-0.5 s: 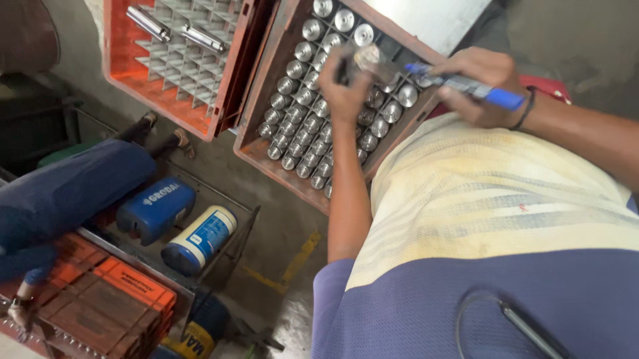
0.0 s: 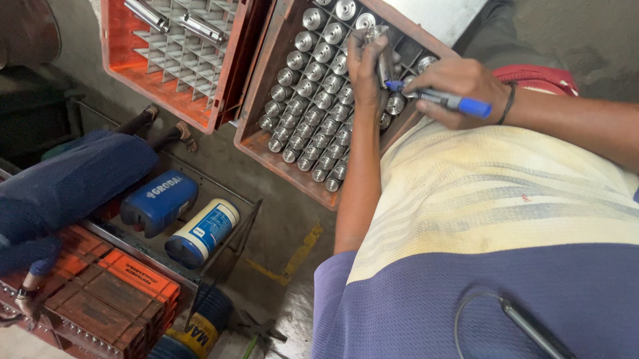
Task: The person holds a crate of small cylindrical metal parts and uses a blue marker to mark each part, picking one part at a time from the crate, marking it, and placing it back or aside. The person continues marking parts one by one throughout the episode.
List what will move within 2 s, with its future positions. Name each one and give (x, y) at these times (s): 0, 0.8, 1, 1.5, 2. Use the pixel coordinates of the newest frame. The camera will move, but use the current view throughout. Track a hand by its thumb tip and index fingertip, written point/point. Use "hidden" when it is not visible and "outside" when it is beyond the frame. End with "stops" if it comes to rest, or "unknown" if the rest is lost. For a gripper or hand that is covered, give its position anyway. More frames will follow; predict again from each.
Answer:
blue marker: (439, 98) (472, 55) (482, 50) (450, 78) (496, 33)
cylindrical metal part: (382, 58) (389, 33) stops
cylindrical metal part: (426, 66) (427, 61) (395, 57) (382, 54) (415, 53)
left hand: (377, 41)/(375, 31) (446, 64)/(420, 54) (398, 58)/(400, 44) (360, 39)/(380, 28) (426, 62)/(402, 41)
right hand: (423, 98)/(416, 84) (452, 55)/(446, 41) (453, 52)/(449, 39) (430, 92)/(423, 82) (467, 34)/(466, 24)

